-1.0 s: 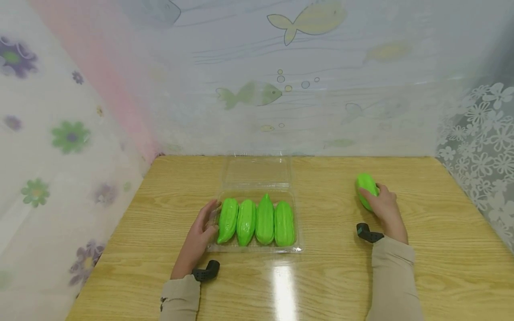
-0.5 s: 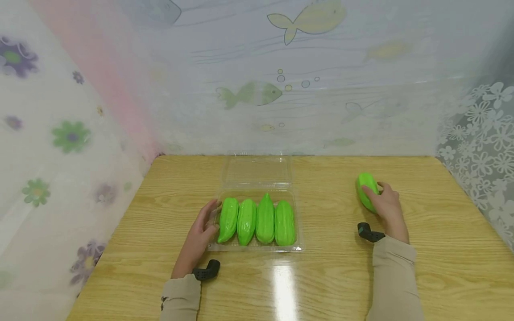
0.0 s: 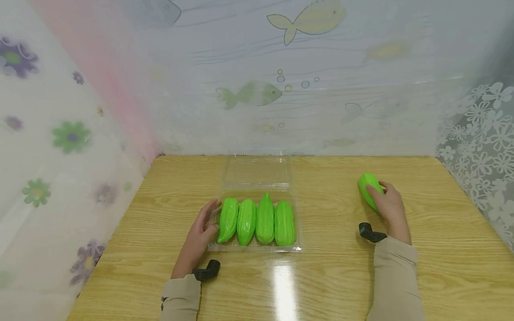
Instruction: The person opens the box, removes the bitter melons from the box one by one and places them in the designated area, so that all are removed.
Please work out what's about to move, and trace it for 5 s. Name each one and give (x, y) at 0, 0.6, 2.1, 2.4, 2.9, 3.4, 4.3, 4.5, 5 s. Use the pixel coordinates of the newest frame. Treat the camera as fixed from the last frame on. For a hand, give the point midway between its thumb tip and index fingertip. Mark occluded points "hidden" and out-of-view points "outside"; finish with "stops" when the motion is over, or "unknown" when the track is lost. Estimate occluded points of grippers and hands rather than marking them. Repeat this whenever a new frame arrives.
right hand: (373, 182) (377, 179) (346, 175) (337, 174) (317, 177) (299, 183) (292, 189) (290, 190) (287, 193)

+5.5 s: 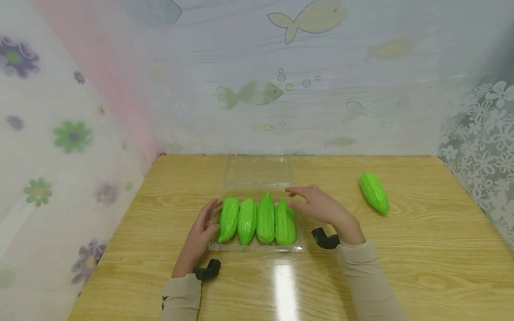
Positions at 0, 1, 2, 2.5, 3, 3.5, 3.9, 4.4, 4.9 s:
green bitter melon: (285, 223) (286, 224) (283, 220) (284, 218) (285, 209) (287, 200) (290, 196) (297, 190) (309, 186)
right hand: (284, 197) (277, 208) (276, 205) (278, 201) (280, 200) (285, 190) (288, 185) (295, 179) (307, 172)

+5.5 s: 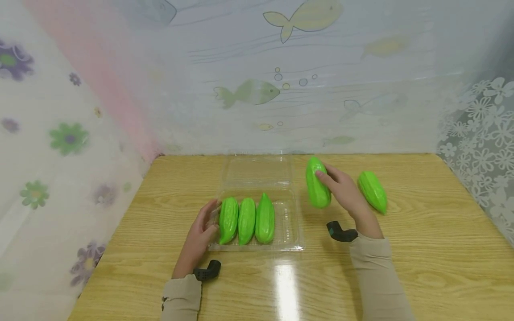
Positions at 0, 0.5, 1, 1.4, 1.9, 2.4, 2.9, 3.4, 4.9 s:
green bitter melon: (318, 183) (326, 180) (331, 179) (336, 179) (341, 178) (350, 178) (360, 178) (366, 178) (394, 182)
right hand: (316, 167) (324, 163) (331, 163) (335, 164) (341, 164) (350, 164) (364, 162) (372, 162) (402, 171)

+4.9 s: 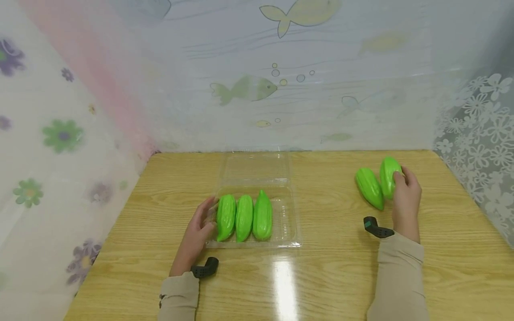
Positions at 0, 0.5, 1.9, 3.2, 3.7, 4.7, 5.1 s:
right hand: (399, 167) (404, 175) (391, 177) (392, 177) (391, 178) (400, 175) (406, 169)

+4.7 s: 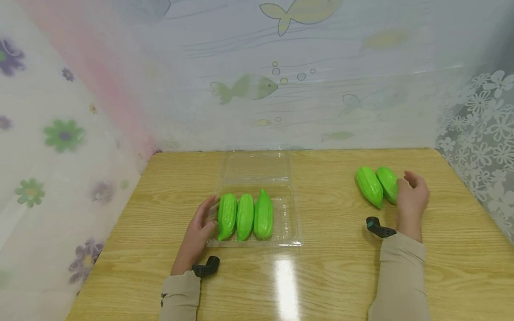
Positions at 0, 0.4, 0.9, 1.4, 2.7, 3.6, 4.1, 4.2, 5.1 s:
right hand: (401, 174) (408, 167) (398, 158) (380, 157) (340, 156) (288, 169) (256, 183) (252, 185) (246, 201)

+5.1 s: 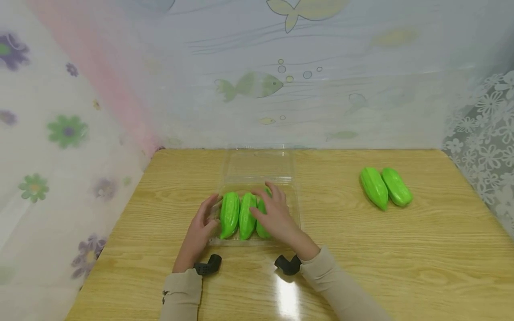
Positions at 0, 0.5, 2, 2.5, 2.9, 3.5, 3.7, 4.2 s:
green bitter melon: (263, 215) (263, 214) (266, 216) (268, 215) (267, 214) (266, 212) (268, 211) (274, 207)
right hand: (249, 200) (246, 208) (253, 213) (258, 206) (257, 205) (256, 204) (256, 203) (263, 198)

